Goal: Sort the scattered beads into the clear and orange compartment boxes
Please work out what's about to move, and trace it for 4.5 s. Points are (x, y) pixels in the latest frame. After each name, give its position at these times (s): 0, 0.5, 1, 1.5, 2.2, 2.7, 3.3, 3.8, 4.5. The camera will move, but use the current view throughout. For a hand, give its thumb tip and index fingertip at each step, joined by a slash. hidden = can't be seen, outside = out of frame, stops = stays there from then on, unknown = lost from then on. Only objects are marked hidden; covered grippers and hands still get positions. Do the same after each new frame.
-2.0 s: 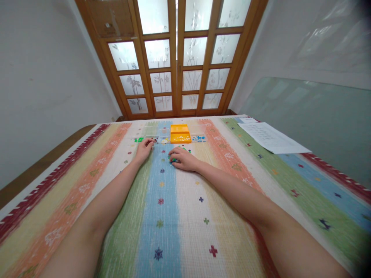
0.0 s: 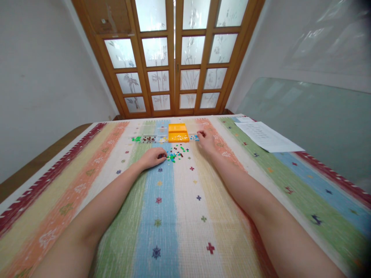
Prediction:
small blue bead: hidden (169, 161) (168, 158) (186, 138) hidden hidden hidden hidden hidden
small blue bead: hidden hidden hidden hidden hidden (168, 153) (184, 136) (193, 134) hidden
left hand: (165, 159)/(167, 159) (165, 158)/(166, 158) (163, 154)/(164, 155) (163, 154)/(165, 156) (162, 152)/(163, 154) stops
right hand: (198, 133)/(197, 134) (170, 164)/(168, 165) (169, 160)/(169, 161) (186, 139)/(186, 138) (176, 148)/(173, 146) (170, 156)/(166, 156) (185, 138)/(181, 138) (196, 132)/(192, 134) (180, 148)/(179, 151)

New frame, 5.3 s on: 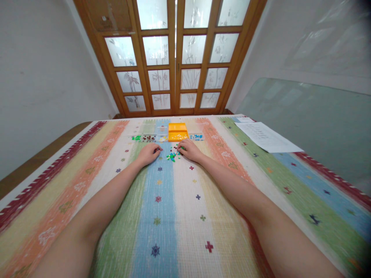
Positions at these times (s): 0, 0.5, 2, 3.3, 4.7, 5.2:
left hand: (159, 152)/(161, 152) (159, 152)/(162, 152) (166, 155)/(171, 152) (168, 156)/(173, 151) (156, 144)/(160, 139) (161, 149)/(164, 145)

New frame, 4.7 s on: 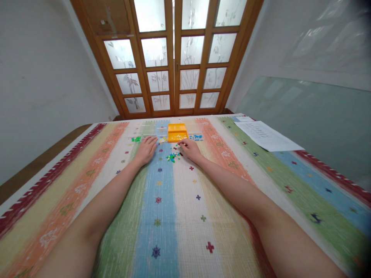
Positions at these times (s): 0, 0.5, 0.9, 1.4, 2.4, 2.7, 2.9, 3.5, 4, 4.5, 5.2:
small green bead: hidden hidden hidden hidden hidden (167, 156) (167, 156) (164, 154) (155, 144) (137, 138) hidden
left hand: (156, 145)/(160, 140) (161, 150)/(164, 146) (162, 150)/(164, 147) (160, 150)/(163, 148) (163, 153)/(167, 151) (167, 158)/(169, 158) (167, 157)/(168, 158) (163, 155)/(165, 156) (155, 146)/(155, 146) (137, 141)/(137, 139) (136, 142)/(136, 134)
right hand: (182, 145)/(178, 146) (181, 145)/(178, 146) (181, 145)/(177, 146) (181, 145)/(177, 146) (181, 146)/(177, 147) (181, 146)/(177, 147) (180, 146)/(177, 147) (180, 146)/(177, 148) (180, 147)/(177, 148) (178, 151)/(175, 152) (178, 153)/(178, 153)

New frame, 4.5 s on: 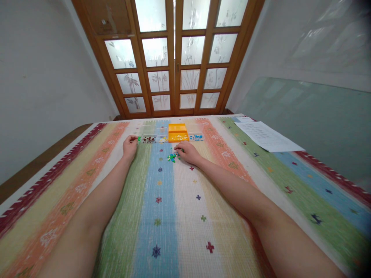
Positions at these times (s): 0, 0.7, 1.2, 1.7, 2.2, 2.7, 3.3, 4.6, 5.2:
small pale bead: hidden hidden hidden hidden (175, 152) (179, 147) (185, 141) hidden hidden
left hand: (138, 141)/(137, 139) (136, 142)/(136, 134) (140, 142)/(143, 137) (159, 150)/(164, 148) (168, 159)/(172, 158) (169, 159)/(171, 158) (165, 155)/(168, 156) (164, 155)/(167, 154) (165, 154)/(168, 152)
right hand: (178, 151)/(175, 152) (179, 153)/(178, 153) (179, 154)/(179, 153) (179, 152)/(178, 153) (176, 155)/(175, 155) (180, 150)/(179, 150) (186, 143)/(185, 142) (176, 152)/(173, 153) (177, 150)/(172, 149)

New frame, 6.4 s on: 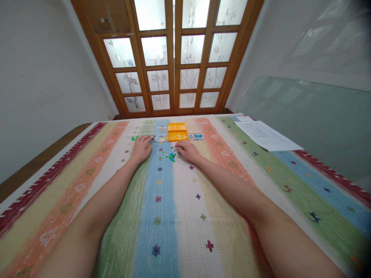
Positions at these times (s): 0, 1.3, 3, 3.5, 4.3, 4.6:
small green bead: hidden (170, 152) (132, 142) hidden hidden hidden
left hand: (151, 145)/(154, 139) (170, 153)/(174, 151) (123, 134)/(128, 132) (128, 134)/(133, 133) (149, 141)/(154, 137) (155, 145)/(160, 144)
right hand: (178, 148)/(174, 148) (179, 146)/(177, 147) (179, 147)/(176, 148) (176, 152)/(174, 154) (180, 143)/(176, 142) (194, 134)/(191, 132)

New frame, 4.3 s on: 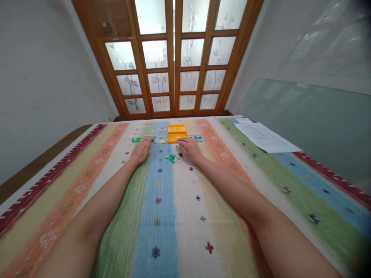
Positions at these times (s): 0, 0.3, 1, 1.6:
left hand: (149, 143)/(154, 139) (155, 147)/(160, 145) (167, 156)/(171, 153) (160, 149)/(164, 146)
right hand: (180, 145)/(176, 144) (194, 135)/(191, 134) (191, 138)/(189, 136) (190, 139)/(188, 137)

